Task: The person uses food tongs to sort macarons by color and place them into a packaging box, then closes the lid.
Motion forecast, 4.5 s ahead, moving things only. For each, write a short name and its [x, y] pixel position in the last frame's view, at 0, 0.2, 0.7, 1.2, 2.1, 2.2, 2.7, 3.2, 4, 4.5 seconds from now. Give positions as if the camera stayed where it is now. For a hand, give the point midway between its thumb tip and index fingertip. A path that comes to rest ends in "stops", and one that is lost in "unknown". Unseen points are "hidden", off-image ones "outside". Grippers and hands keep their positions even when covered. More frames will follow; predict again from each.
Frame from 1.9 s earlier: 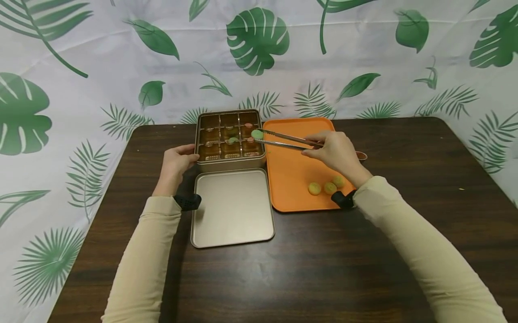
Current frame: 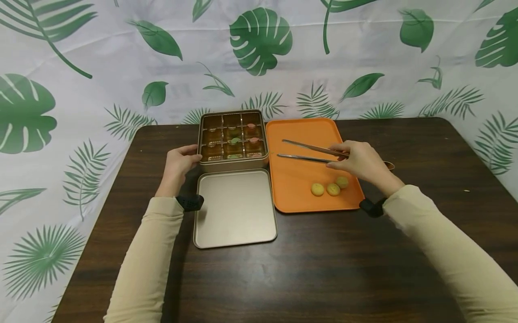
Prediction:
metal food tongs: [333, 156] [348, 164] [381, 178] [403, 190] [404, 189] [404, 189] [399, 182] [385, 167] [361, 137] [328, 119]
yellow macaron: [342, 182] [342, 182] [342, 182] [342, 182] [344, 182] [343, 182] [340, 171] [335, 151] [310, 120] [279, 105]
right hand: [330, 157] [344, 164] [376, 178] [396, 188] [397, 189] [396, 189] [391, 182] [384, 168] [356, 138] [325, 121]

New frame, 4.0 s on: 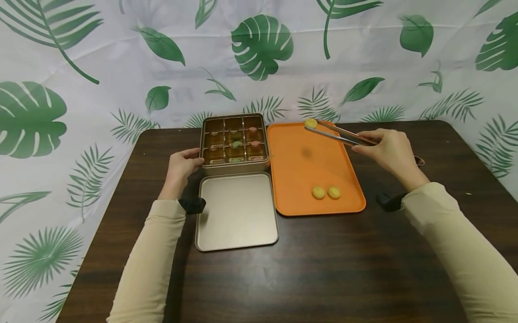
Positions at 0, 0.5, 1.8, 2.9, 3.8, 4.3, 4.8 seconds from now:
metal food tongs: [362, 141] [329, 123] [253, 132] [270, 123] [344, 164] [379, 191] [392, 196]
yellow macaron: [311, 124] [280, 109] [218, 123] [215, 132] stops
right hand: [357, 142] [325, 124] [253, 133] [272, 124] [340, 163] [375, 191] [387, 196]

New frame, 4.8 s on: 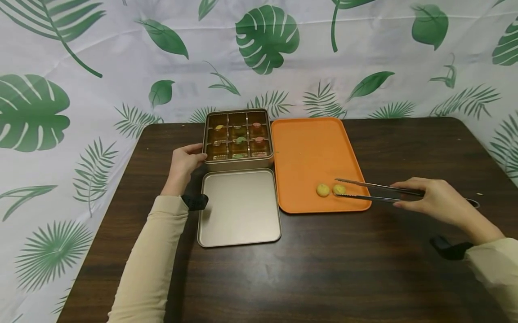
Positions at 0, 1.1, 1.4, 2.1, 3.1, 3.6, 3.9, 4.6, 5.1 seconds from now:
metal food tongs: [400, 195] [399, 197] [398, 196] [380, 160] [280, 135] [265, 137] [264, 138] [306, 143] [349, 165]
yellow macaron: [339, 190] [338, 190] [337, 188] [319, 141] [234, 129] [223, 132] [217, 143] stops
right hand: [394, 195] [395, 199] [395, 198] [374, 162] [277, 136] [263, 138] [261, 138] [302, 144] [345, 164]

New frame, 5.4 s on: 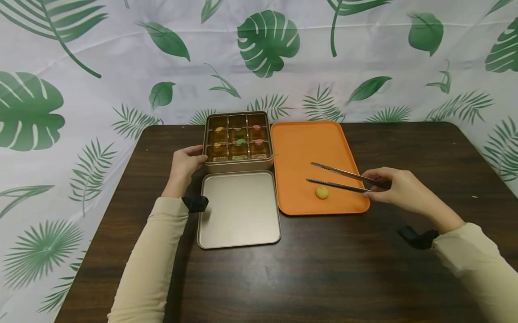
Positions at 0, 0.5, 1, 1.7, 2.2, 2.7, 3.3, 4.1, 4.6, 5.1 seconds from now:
metal food tongs: [369, 187] [382, 204] [382, 204] [378, 196] [354, 165] [310, 145] [271, 152] [266, 156] [271, 153] [313, 145]
yellow macaron: [322, 192] [322, 192] [322, 193] [319, 183] [296, 152] [258, 130] [226, 147] [221, 150] [219, 160] [219, 160]
right hand: [365, 185] [377, 204] [377, 206] [374, 197] [349, 166] [306, 145] [269, 154] [264, 156] [268, 152] [308, 143]

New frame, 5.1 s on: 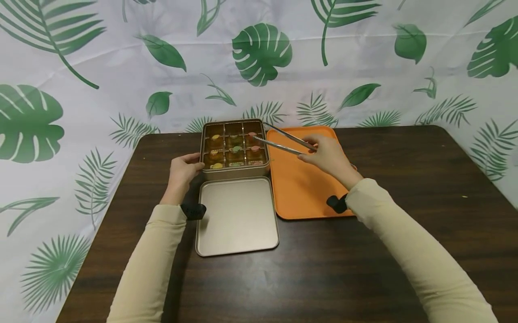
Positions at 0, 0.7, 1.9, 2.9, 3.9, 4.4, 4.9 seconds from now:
metal food tongs: [307, 151] [368, 159] [394, 179] stops
square metal box lid: [236, 215] [236, 215] [236, 215] [236, 215] [234, 218] [231, 194] [229, 163]
left hand: [204, 158] [204, 159] [204, 158] [199, 189] [194, 226] [189, 201] [189, 175]
right hand: [302, 148] [368, 157] [394, 175] [303, 188] [279, 231] [276, 193] [272, 161]

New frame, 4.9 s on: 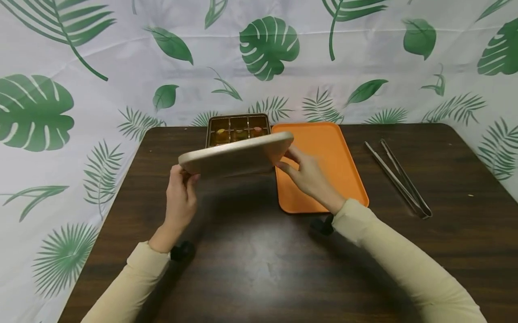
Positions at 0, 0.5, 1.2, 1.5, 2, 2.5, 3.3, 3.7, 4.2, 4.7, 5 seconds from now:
square metal box lid: [235, 157] [234, 135] [235, 127] [236, 132] [237, 136] [239, 140] stops
left hand: [196, 167] [201, 136] [211, 126] [212, 127] [214, 130] [217, 131] [217, 137] [219, 139] [220, 138] [226, 138] [226, 138]
right hand: [277, 155] [276, 133] [268, 127] [269, 131] [268, 136] [267, 140] [269, 138] [265, 139] stops

